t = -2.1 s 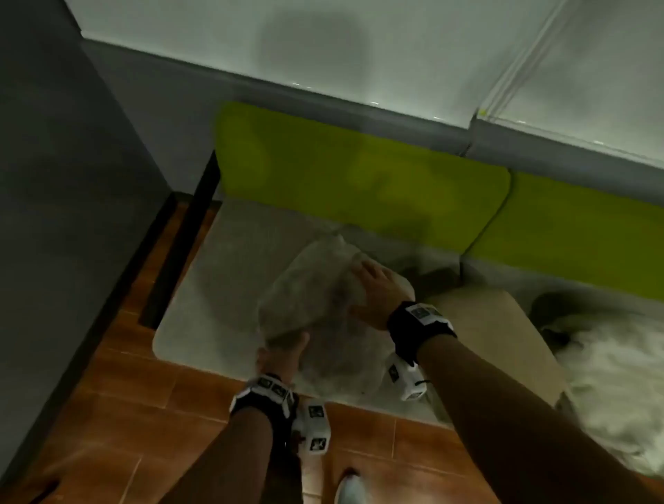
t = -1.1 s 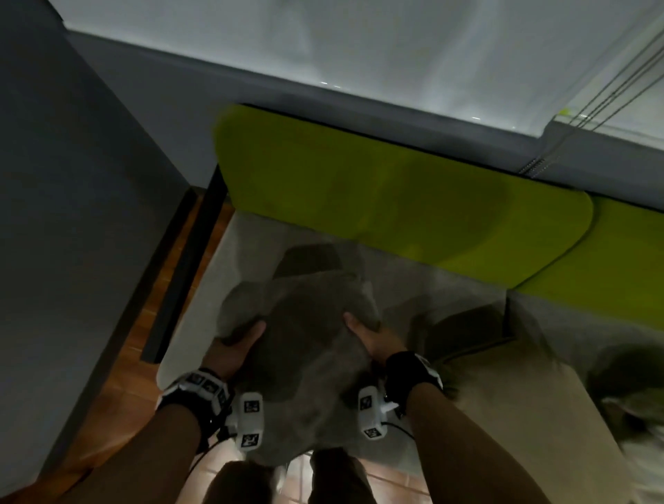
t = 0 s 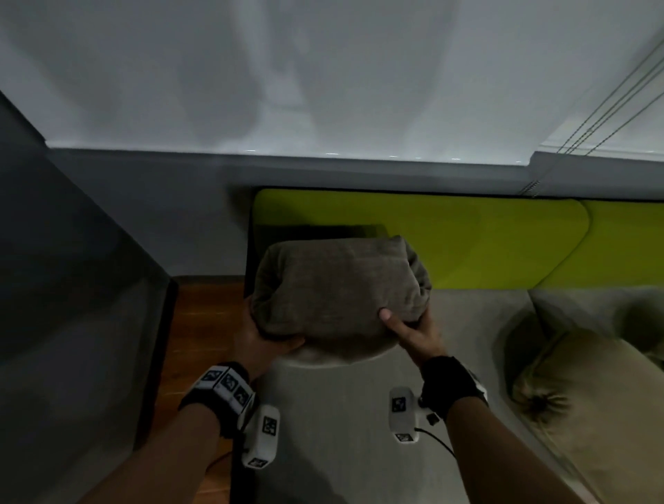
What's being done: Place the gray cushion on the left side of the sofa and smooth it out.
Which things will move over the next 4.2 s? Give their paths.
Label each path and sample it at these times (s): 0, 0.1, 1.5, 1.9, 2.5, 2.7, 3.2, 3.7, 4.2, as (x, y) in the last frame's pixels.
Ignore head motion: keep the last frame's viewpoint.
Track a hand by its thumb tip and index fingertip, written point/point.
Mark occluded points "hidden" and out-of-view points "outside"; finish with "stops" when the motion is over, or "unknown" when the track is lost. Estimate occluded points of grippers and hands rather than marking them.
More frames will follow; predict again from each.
gray cushion: (338, 298) (343, 300) (357, 291) (353, 297) (349, 298) stops
left hand: (306, 339)/(269, 297) (308, 335)/(271, 291) (272, 291)/(270, 290) (277, 306)/(278, 289) (256, 265)/(246, 247) (262, 264)/(254, 253) (268, 266)/(262, 262) (263, 263)/(249, 259) (256, 268)/(246, 253)
right hand: (383, 312)/(401, 290) (385, 308)/(403, 291) (468, 236)/(458, 242) (460, 244)/(457, 244) (464, 252)/(475, 241) (449, 262)/(457, 253) (445, 258)/(449, 250) (460, 252)/(459, 250) (432, 254)/(427, 234)

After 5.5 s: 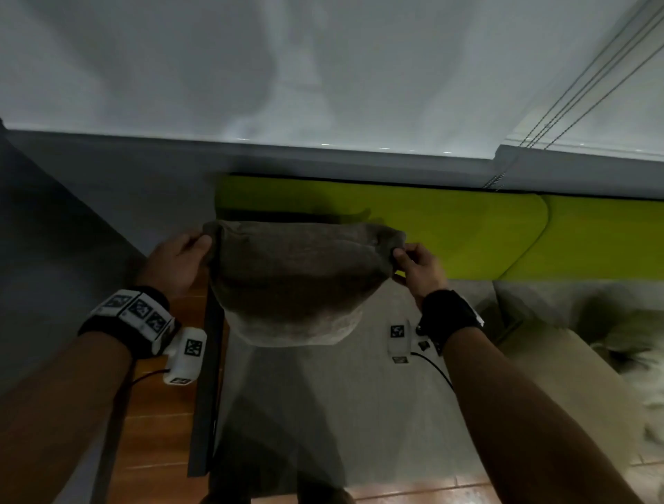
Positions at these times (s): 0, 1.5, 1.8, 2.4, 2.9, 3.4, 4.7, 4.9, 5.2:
gray cushion: (299, 280) (293, 283) (294, 284) (310, 294) (315, 294) (316, 294) (299, 279) (296, 278) (290, 285)
left hand: (207, 236)/(210, 239) (188, 251)/(173, 246) (186, 247)/(174, 249) (242, 265)/(230, 259) (233, 272)/(235, 267) (237, 253)/(246, 255) (223, 260)/(222, 254) (208, 246)/(210, 257) (194, 236)/(199, 241)
right hand: (394, 252)/(397, 255) (406, 246)/(407, 240) (407, 247)/(410, 244) (302, 263)/(304, 255) (265, 269)/(254, 260) (255, 269)/(258, 267) (381, 264)/(385, 249) (385, 254)/(390, 263) (402, 244)/(408, 245)

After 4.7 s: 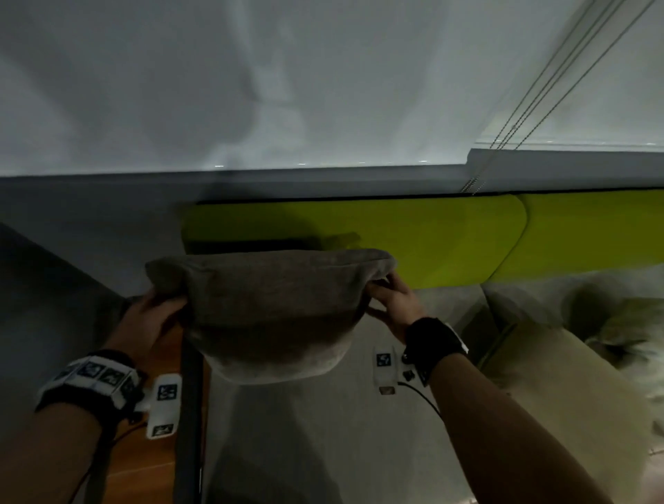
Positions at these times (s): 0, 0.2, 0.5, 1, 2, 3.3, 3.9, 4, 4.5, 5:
gray cushion: (276, 310) (273, 309) (267, 318) (263, 296) (279, 303) (271, 301) (271, 302) (271, 303) (270, 313) (262, 317)
left hand: (190, 299)/(190, 291) (173, 285)/(177, 296) (155, 276)/(163, 280) (258, 297)/(256, 265) (257, 291)/(238, 257) (266, 289)/(261, 261) (260, 283)/(251, 249) (259, 289)/(253, 254) (170, 243)/(157, 233) (209, 280)/(197, 247)
right hand: (362, 284)/(365, 267) (366, 273)/(372, 282) (383, 261)/(389, 261) (274, 287)/(283, 253) (325, 264)/(341, 237) (274, 284)/(276, 253) (298, 282)/(295, 245) (276, 311)/(264, 276) (363, 243)/(374, 211) (310, 306)/(295, 271)

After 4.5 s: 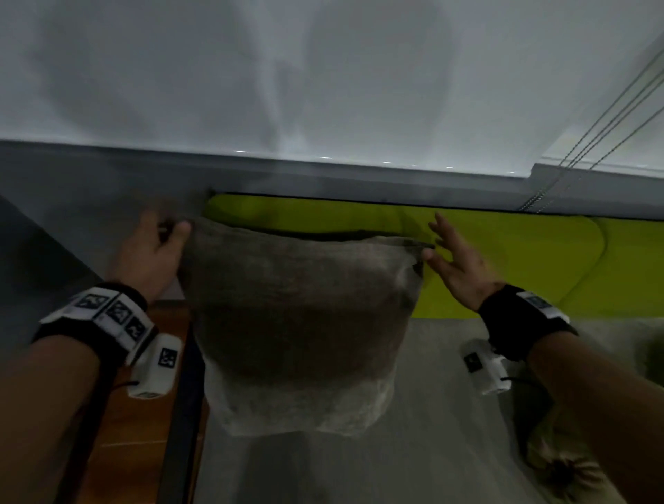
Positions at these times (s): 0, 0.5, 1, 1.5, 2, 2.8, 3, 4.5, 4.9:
left hand: (187, 227)/(173, 216) (230, 275)/(221, 232) (284, 311)/(283, 270) (292, 326)/(299, 279) (168, 240)/(145, 233) (294, 324)/(292, 279) (268, 290)/(249, 250) (221, 288)/(183, 268) (245, 268)/(226, 232)
right hand: (421, 250)/(434, 214) (355, 322)/(340, 274) (400, 245)/(437, 224) (377, 308)/(355, 274) (414, 253)/(450, 216) (342, 310)/(348, 266) (378, 296)/(399, 261) (413, 297)/(429, 285) (366, 272)/(377, 239)

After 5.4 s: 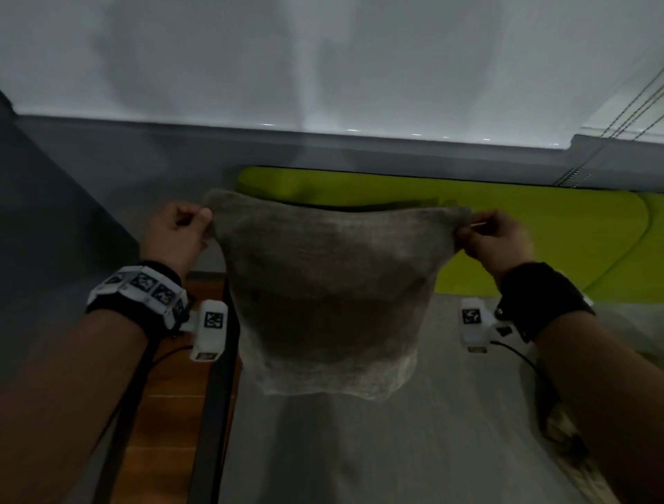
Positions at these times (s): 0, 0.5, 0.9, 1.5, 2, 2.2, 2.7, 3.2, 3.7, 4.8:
gray cushion: (330, 294) (328, 301) (344, 292) (384, 275) (367, 315) (348, 297) (325, 295) (323, 297) (321, 304) (340, 292)
left hand: (206, 207)/(205, 213) (333, 392)/(314, 389) (269, 316)/(232, 311) (444, 299)/(447, 225) (301, 344)/(268, 274) (298, 338)/(251, 269) (266, 312)/(247, 278) (256, 243)/(261, 247) (236, 267)/(235, 263) (214, 205)/(202, 217)
right hand: (460, 232)/(466, 225) (329, 278)/(350, 188) (429, 294)/(424, 263) (448, 327)/(445, 271) (442, 338)/(445, 293) (434, 279)/(429, 266) (401, 281)/(406, 281) (423, 254)/(415, 253) (404, 256)/(404, 264) (462, 202)/(473, 200)

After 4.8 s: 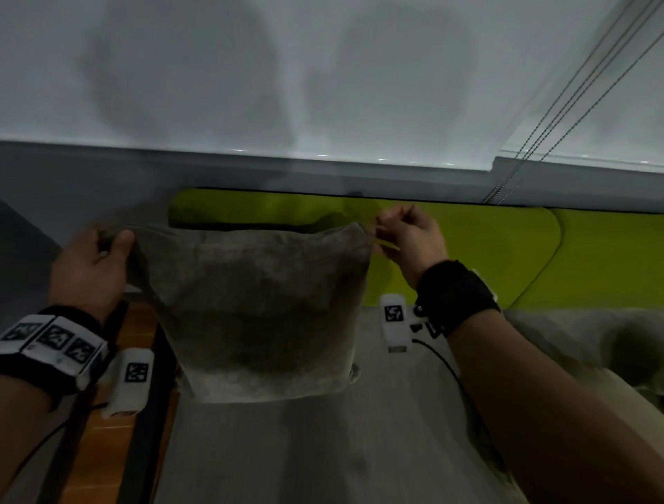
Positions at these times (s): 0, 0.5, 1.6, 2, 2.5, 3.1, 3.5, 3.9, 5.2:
gray cushion: (261, 312) (261, 313) (259, 314) (264, 305) (261, 288) (255, 291) (257, 298) (258, 307) (256, 310)
left hand: (128, 230)/(120, 241) (152, 243)/(143, 253) (150, 277)/(157, 269) (125, 256)/(116, 259) (251, 286)/(245, 251) (253, 289)/(245, 249) (221, 293)/(218, 252) (124, 253)/(136, 248) (121, 222)/(117, 228)
right hand: (379, 222)/(386, 220) (349, 236)/(343, 234) (351, 266)/(347, 260) (382, 251)/(393, 250) (266, 276)/(271, 242) (303, 300)/(299, 258) (312, 276)/(318, 235) (378, 252)/(370, 257) (379, 232)/(391, 233)

